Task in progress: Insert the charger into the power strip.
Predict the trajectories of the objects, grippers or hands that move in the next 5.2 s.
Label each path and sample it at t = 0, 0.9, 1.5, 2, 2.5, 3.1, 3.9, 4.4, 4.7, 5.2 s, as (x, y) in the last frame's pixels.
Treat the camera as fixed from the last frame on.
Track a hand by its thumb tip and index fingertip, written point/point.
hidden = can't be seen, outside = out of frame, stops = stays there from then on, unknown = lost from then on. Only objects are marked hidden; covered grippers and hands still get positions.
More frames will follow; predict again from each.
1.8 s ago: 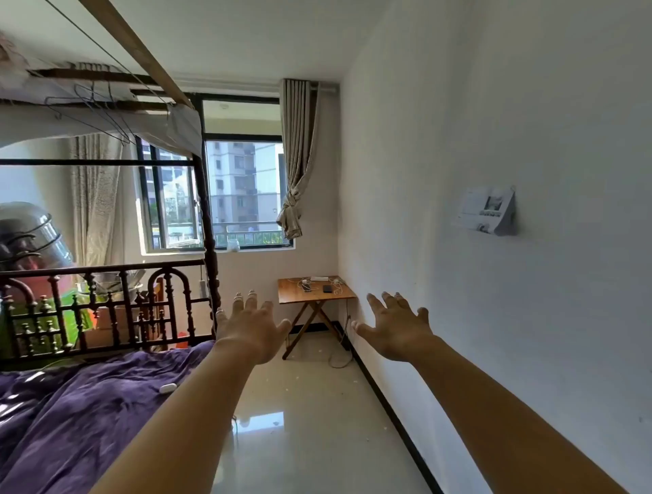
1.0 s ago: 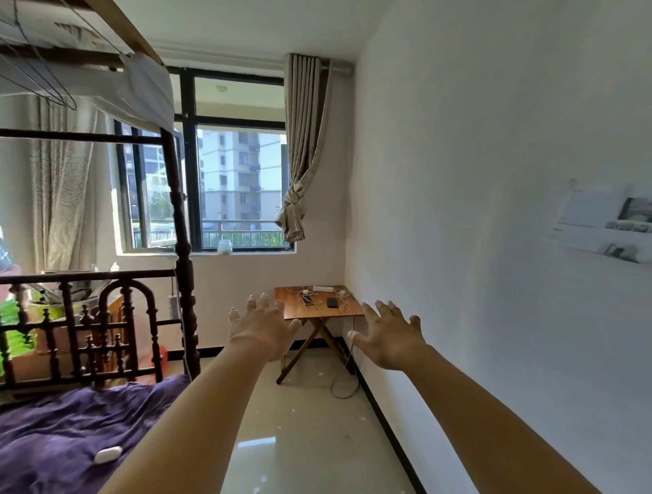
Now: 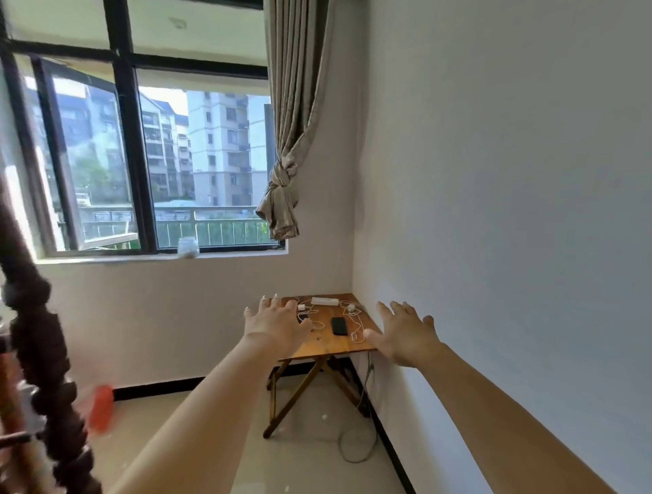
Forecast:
white charger plug: (351, 308) (351, 308) (351, 308) (351, 308) (351, 308) (350, 309) (351, 291) (354, 274) (343, 289) (333, 294)
white charging cable: (357, 327) (357, 327) (357, 327) (357, 327) (357, 327) (350, 322) (351, 305) (345, 301) (347, 303) (344, 308)
left hand: (308, 317)/(294, 296) (335, 256)/(330, 250) (339, 260)/(335, 259) (336, 288)/(334, 287) (342, 311)/(343, 307) (333, 304)/(334, 303) (336, 295)/(337, 295) (332, 311)/(331, 316) (327, 299)/(328, 296) (324, 298)/(323, 294)
right hand: (366, 326)/(377, 297) (353, 261)/(359, 251) (352, 265)/(357, 260) (351, 289)/(354, 291) (350, 304)/(352, 306) (346, 306)/(350, 308) (349, 290)/(350, 290) (352, 273)/(354, 274) (341, 286)/(342, 289) (333, 293)/(334, 293)

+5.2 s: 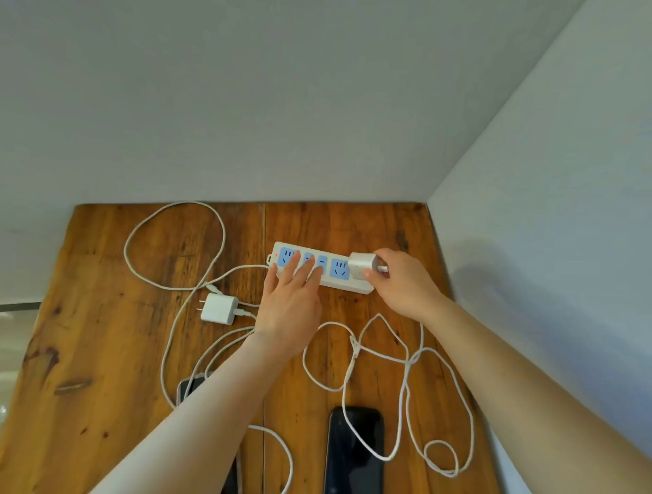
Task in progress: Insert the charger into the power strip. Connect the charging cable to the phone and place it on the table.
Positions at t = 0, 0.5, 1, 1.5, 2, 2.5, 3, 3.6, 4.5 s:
white charger plug: (363, 265) (348, 253) (342, 252) (339, 258) stops
white charging cable: (397, 372) (397, 350) (394, 348) (389, 348) (392, 350) (396, 348) (396, 346) outside outside
left hand: (319, 291)/(321, 257) (323, 298)/(325, 259) (323, 292)/(326, 258) (322, 293)/(326, 259) (323, 294)/(326, 260) (362, 342)/(367, 325) (308, 319)/(316, 312) outside/(548, 378) (253, 442)/(280, 410)
right hand: (365, 271)/(369, 257) (350, 258)/(353, 253) (344, 259)/(345, 251) (339, 275)/(336, 257) (346, 259)/(352, 230) (391, 337)/(398, 323) (529, 327)/(516, 338) outside unknown

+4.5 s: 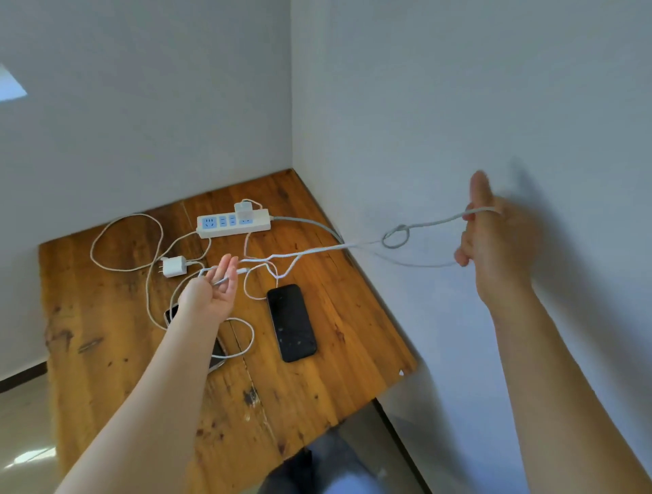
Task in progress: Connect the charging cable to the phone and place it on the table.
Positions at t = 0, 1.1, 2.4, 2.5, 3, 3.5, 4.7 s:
white charging cable: (336, 247) (326, 348) (340, 359) (340, 365) (342, 360) (338, 361) (331, 358)
phone in black case: (291, 322) (291, 322) (296, 294) (292, 287) (278, 269) (274, 271) (275, 261)
left hand: (206, 271)/(218, 265) (308, 314)/(319, 309) (289, 297)/(283, 303) (285, 291)/(283, 298) (271, 277)/(272, 283) (269, 279)/(265, 284) (268, 274)/(264, 270)
right hand: (475, 174)/(468, 219) (332, 317)/(328, 333) (345, 270)/(338, 278) (344, 263)/(337, 276) (315, 261)/(311, 266) (302, 274)/(306, 286) (326, 263)/(324, 259)

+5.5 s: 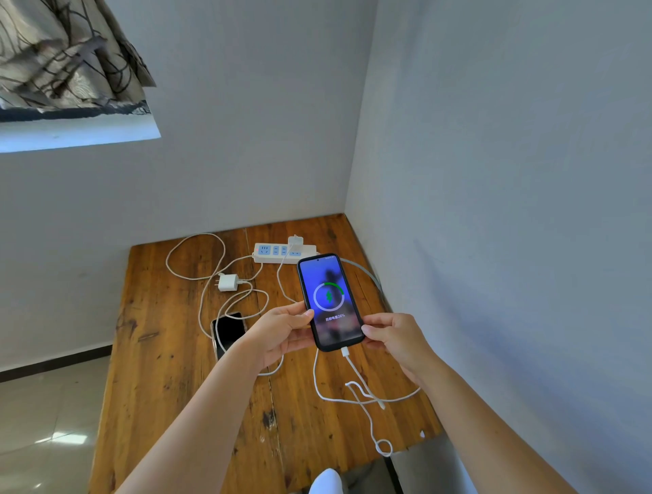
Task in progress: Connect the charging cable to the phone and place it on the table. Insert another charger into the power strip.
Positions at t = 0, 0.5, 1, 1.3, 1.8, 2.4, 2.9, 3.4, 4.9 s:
phone in black case: (331, 303) (333, 299) (334, 293) (335, 292) (341, 301) (347, 316) (349, 310) stops
white charger plug: (228, 282) (228, 282) (228, 282) (228, 282) (228, 282) (228, 282) (228, 282) (228, 282) (268, 245)
left hand: (316, 312)/(321, 305) (318, 309)/(322, 302) (319, 301)/(321, 295) (320, 298)/(320, 291) (330, 302)/(328, 300) (336, 320)/(329, 321) (326, 313)/(325, 311) (206, 310)/(208, 307) (256, 250)/(259, 238)
right hand: (363, 325)/(358, 316) (364, 322)/(360, 313) (364, 315)/(360, 307) (362, 311)/(359, 304) (366, 323)/(361, 313) (373, 335)/(371, 327) (359, 320)/(360, 316) (245, 301)/(243, 297) (266, 242)/(274, 243)

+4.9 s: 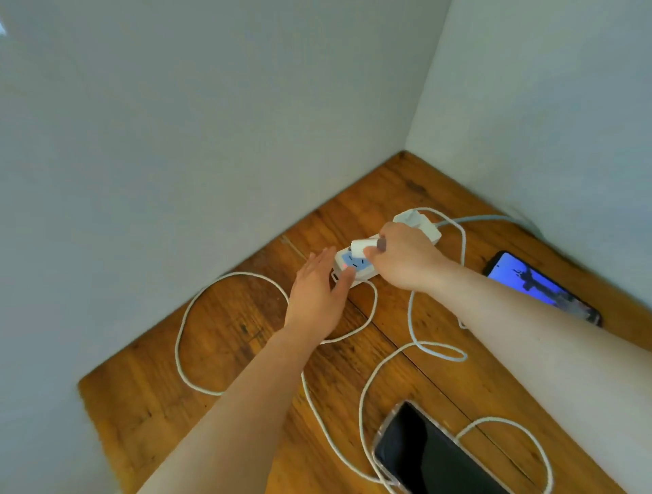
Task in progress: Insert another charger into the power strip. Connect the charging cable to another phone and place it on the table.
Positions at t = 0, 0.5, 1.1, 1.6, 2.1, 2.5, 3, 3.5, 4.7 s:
white charger plug: (365, 247) (359, 248) (353, 249) (354, 245) (348, 249) (359, 250) stops
white charging cable: (341, 367) (337, 363) (331, 359) (336, 361) (332, 358) (299, 369) (324, 369) (409, 446) outside
phone in clear case: (433, 458) (433, 458) (433, 458) (433, 458) (433, 458) (433, 458) (433, 458) (433, 458) outside
left hand: (352, 266)/(331, 242) (353, 274)/(332, 244) (351, 274)/(333, 244) (352, 275)/(332, 244) (350, 275)/(333, 245) (277, 309)/(289, 291) (276, 377)/(276, 334) outside/(414, 475) outside

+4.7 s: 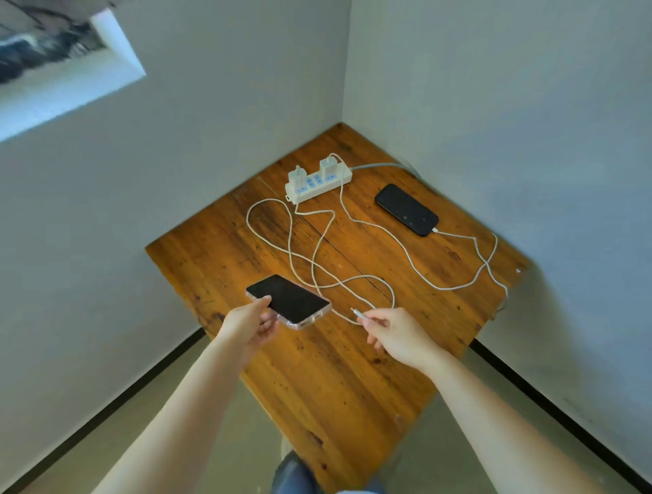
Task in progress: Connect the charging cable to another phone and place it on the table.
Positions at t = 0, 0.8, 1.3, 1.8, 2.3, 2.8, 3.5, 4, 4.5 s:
white charging cable: (313, 263) (273, 251) (289, 250) (296, 253) (294, 245) stops
phone in clear case: (288, 300) (285, 281) (297, 283) (306, 285) (312, 295) (314, 294) stops
left hand: (273, 300)/(273, 306) (267, 284)/(267, 286) (281, 283)/(281, 287) (288, 284)/(293, 288) (293, 295)/(297, 294) (291, 299)/(298, 293) (292, 299)/(300, 288) stops
right hand: (364, 317)/(354, 315) (325, 306)/(323, 305) (336, 308)/(339, 303) (349, 313)/(349, 318) (367, 317)/(362, 312) (368, 320)/(363, 313) (368, 325)/(364, 316) stops

